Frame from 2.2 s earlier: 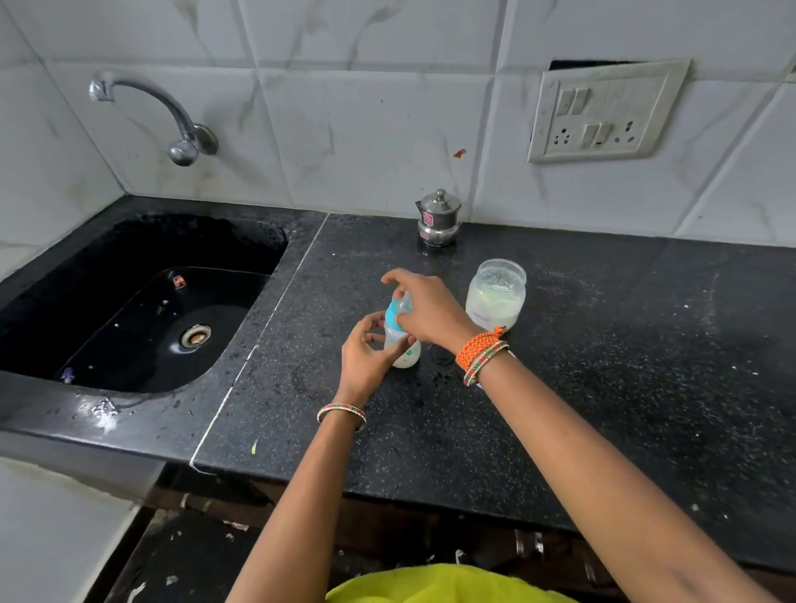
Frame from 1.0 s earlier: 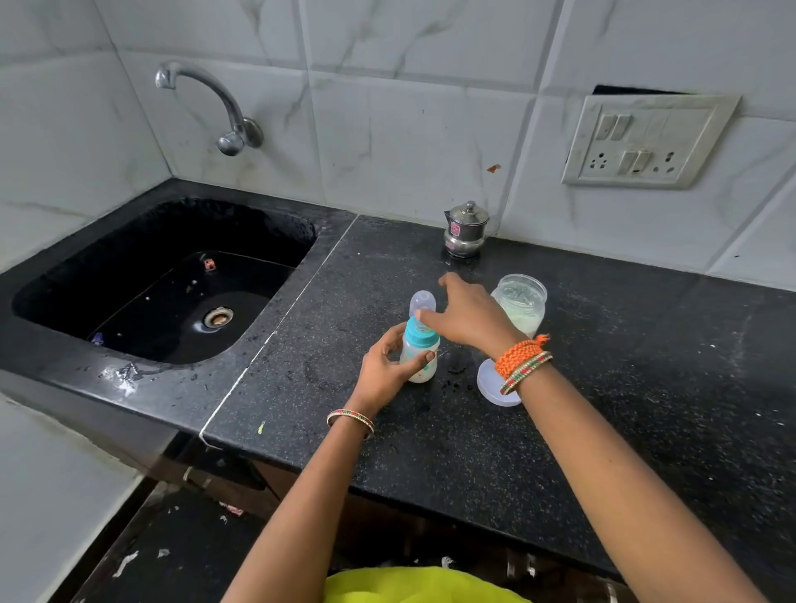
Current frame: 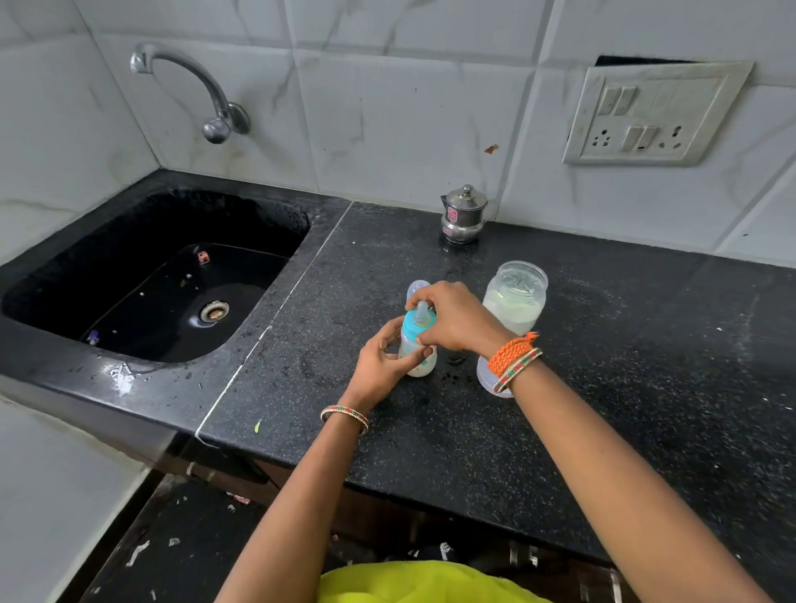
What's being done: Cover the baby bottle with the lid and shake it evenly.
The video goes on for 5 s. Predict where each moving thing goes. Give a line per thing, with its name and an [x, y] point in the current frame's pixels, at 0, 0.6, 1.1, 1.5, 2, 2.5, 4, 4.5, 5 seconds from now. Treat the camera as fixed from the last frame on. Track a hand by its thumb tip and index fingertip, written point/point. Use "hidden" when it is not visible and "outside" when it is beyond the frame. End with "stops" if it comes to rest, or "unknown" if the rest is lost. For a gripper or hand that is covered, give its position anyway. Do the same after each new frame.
left hand: [429, 350]/[419, 320] [429, 352]/[420, 322] [431, 353]/[422, 319] [431, 352]/[421, 317] [432, 351]/[421, 320] [428, 354]/[419, 323] [432, 358]/[421, 324] [437, 365]/[426, 328] [428, 371]/[427, 331]
right hand: [419, 339]/[407, 306] [411, 332]/[407, 307] [436, 319]/[410, 315] [421, 323]/[405, 316] [425, 347]/[399, 321] [425, 340]/[399, 322] [432, 344]/[420, 316] [415, 342]/[425, 312] [421, 349]/[415, 316]

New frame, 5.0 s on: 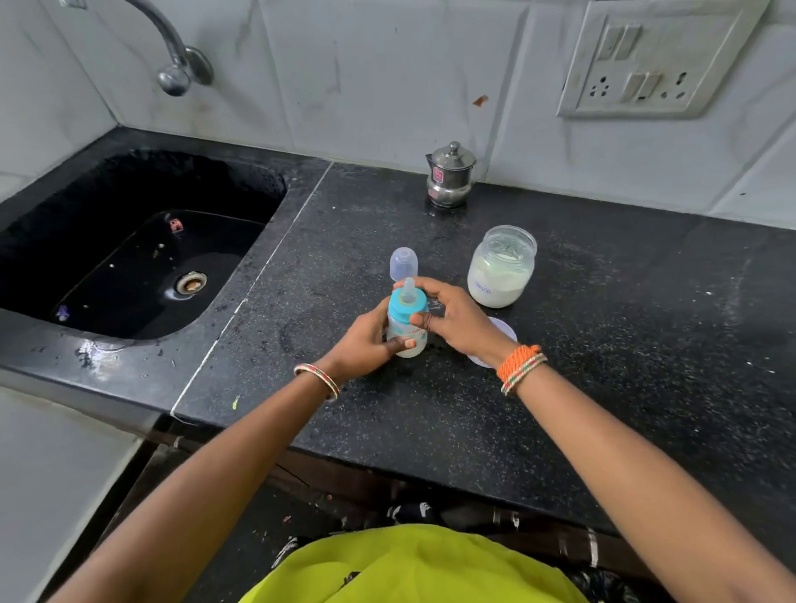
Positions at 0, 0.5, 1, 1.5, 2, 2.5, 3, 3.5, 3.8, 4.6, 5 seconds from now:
patterned baby bottle: [407, 334] [395, 323] [398, 322] [399, 322] [398, 322] [396, 321] [399, 325] outside outside [519, 86] [531, 89]
blue bottle ring with nipple: [408, 303] [399, 292] [399, 291] [398, 296] [399, 297] [394, 297] [399, 302] [787, 1] outside [586, 61] [601, 73]
clear dome bottle cap: [403, 262] [403, 262] [404, 264] [403, 272] [398, 278] [397, 278] [398, 282] outside outside [625, 52] [644, 67]
left hand: [412, 343]/[410, 301] [415, 323]/[395, 294] [414, 328]/[396, 299] [411, 331]/[396, 303] [409, 332]/[395, 303] [412, 330]/[397, 301] [369, 359]/[392, 316] [349, 259]/[360, 220] [371, 223]/[381, 190] [414, 160]/[428, 144] [410, 171]/[423, 155]
right hand: [403, 321]/[397, 285] [395, 300]/[403, 273] [394, 280]/[399, 262] [394, 285]/[392, 259] [391, 296]/[390, 269] [392, 286]/[391, 264] [381, 323]/[400, 258] outside outside [537, 46]/[627, 27] [533, 67]/[641, 28]

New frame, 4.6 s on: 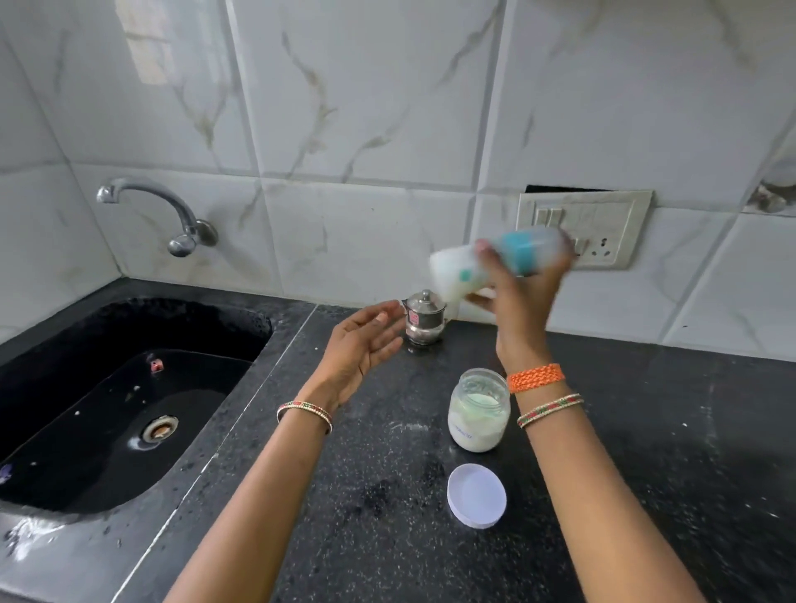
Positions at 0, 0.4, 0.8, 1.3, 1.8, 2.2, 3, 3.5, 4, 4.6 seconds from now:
patterned baby bottle: [470, 269] [480, 272] [408, 323] [400, 305] [411, 254] [413, 312] [425, 324] [429, 331] [432, 340] [445, 296]
blue bottle ring with nipple: [519, 252] [532, 263] [450, 300] [443, 278] [463, 236] [442, 276] [460, 286] [465, 297] [458, 295] [493, 287]
clear dome bottle cap: [547, 246] [563, 258] [470, 292] [465, 266] [489, 227] [457, 258] [480, 266] [485, 277] [470, 272] [520, 283]
left hand: [387, 321]/[399, 308] [384, 328]/[396, 313] [376, 310]/[420, 324] [372, 298]/[409, 304] [377, 345]/[383, 343] [375, 334]/[385, 332] [391, 341]/[407, 321] [383, 316]/[414, 324] [390, 316]/[421, 326] [378, 314]/[400, 323]
right hand: [479, 245]/[545, 229] [478, 258]/[555, 233] [420, 311]/[467, 269] [411, 278]/[468, 241] [419, 246]/[476, 207] [427, 283]/[464, 236] [441, 300]/[487, 243] [455, 296]/[506, 252] [447, 294]/[487, 242] [462, 280]/[511, 261]

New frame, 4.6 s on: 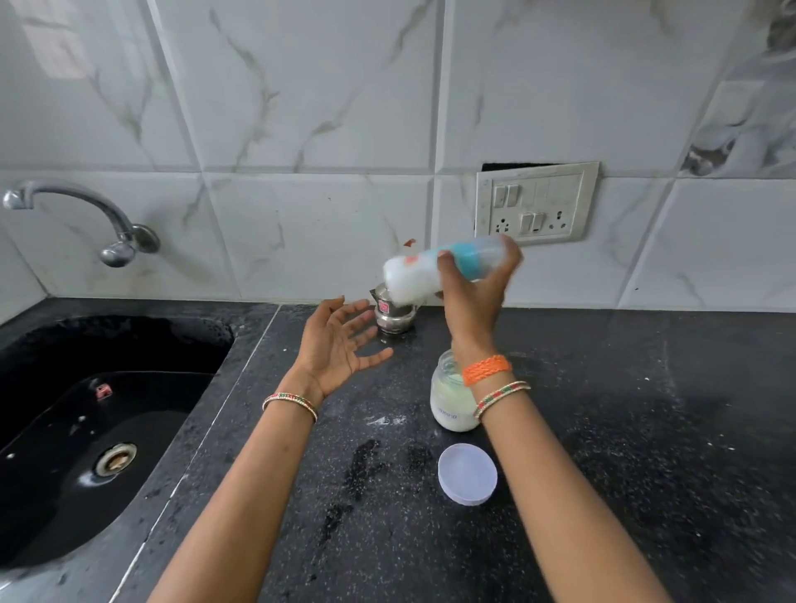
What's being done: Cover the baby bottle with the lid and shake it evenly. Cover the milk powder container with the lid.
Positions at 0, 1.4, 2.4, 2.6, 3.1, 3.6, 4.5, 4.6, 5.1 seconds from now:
patterned baby bottle: [418, 275] [408, 311] [433, 315] [411, 319] [400, 333] [381, 375] [382, 396] stops
blue bottle ring with nipple: [465, 261] [436, 267] [459, 272] [435, 273] [418, 289] [393, 346] [380, 369] stops
clear dome bottle cap: [491, 254] [452, 245] [471, 253] [445, 253] [428, 268] [400, 327] [379, 352] stops
round lavender jar lid: [466, 474] [466, 474] [466, 474] [466, 474] [466, 474] [466, 474] [457, 475] [458, 474] [473, 335]
left hand: [350, 302]/[374, 309] [360, 310]/[373, 302] [377, 316]/[398, 315] [384, 322]/[410, 326] [392, 353]/[390, 335] [359, 376]/[360, 357] [368, 421]/[385, 416] [379, 425]/[396, 419] [456, 407]/[419, 371]
right hand: [434, 257]/[480, 233] [413, 269]/[455, 224] [435, 268]/[465, 235] [409, 275]/[435, 236] [390, 290]/[434, 252] [374, 367]/[391, 335] [462, 502]/[440, 439] [463, 503]/[439, 446] [455, 353]/[484, 350]

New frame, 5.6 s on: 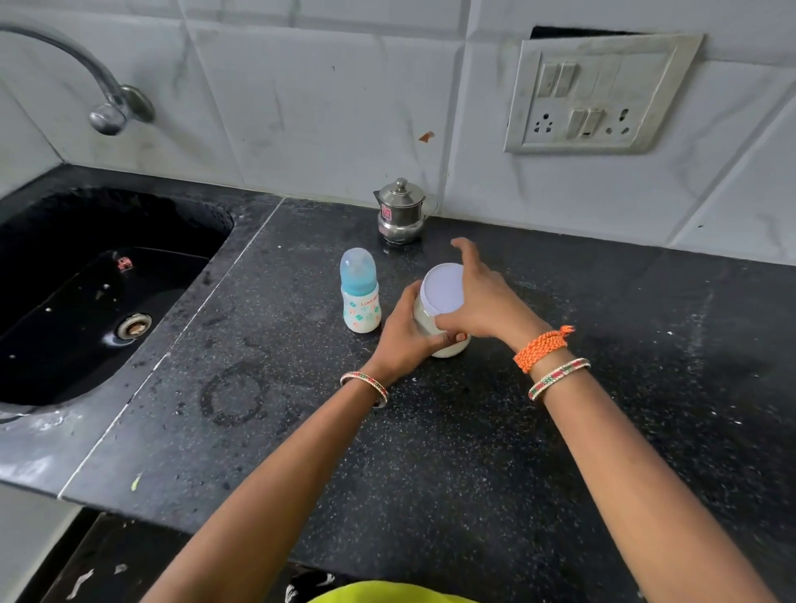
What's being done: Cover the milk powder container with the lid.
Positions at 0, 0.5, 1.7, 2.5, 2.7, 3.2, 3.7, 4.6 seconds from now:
left hand: [467, 339]/[431, 283] [464, 339]/[430, 289] [462, 339]/[430, 289] [460, 340]/[430, 291] [459, 341]/[430, 291] [459, 340]/[431, 291] [461, 340]/[430, 288] [473, 361]/[437, 300]
right hand: [440, 322]/[452, 248] [444, 317]/[436, 272] [443, 320]/[420, 270] [460, 319]/[417, 275] [411, 293]/[455, 276] [413, 290]/[432, 266] [439, 298]/[434, 256] [419, 305]/[435, 273]

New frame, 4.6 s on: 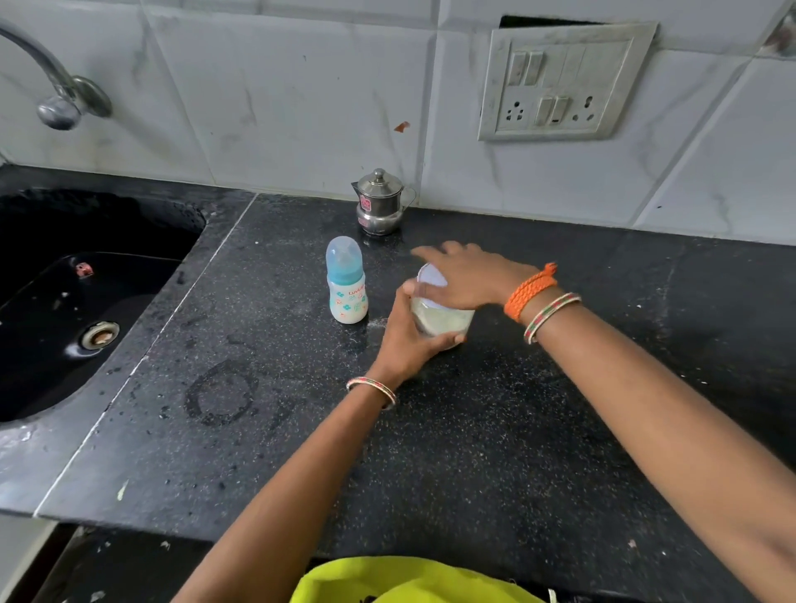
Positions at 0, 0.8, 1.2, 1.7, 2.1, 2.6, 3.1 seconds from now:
clear milk powder jar: [442, 313] [447, 315] [450, 314] [446, 289] [451, 196] [439, 196] [440, 197]
round lavender jar lid: [437, 283] [447, 290] [448, 284] [443, 260] [451, 166] [438, 167] [444, 169]
left hand: [463, 342]/[424, 285] [473, 339]/[430, 294] [472, 341]/[432, 295] [473, 315]/[427, 279] [374, 175]/[394, 157] [332, 197]/[353, 182] [295, 297]/[305, 280]
right hand: [408, 289]/[421, 258] [421, 250]/[476, 302] [443, 308]/[437, 277] [425, 280]/[437, 251] [442, 191]/[442, 157] [422, 176]/[433, 139] [330, 292]/[351, 276]

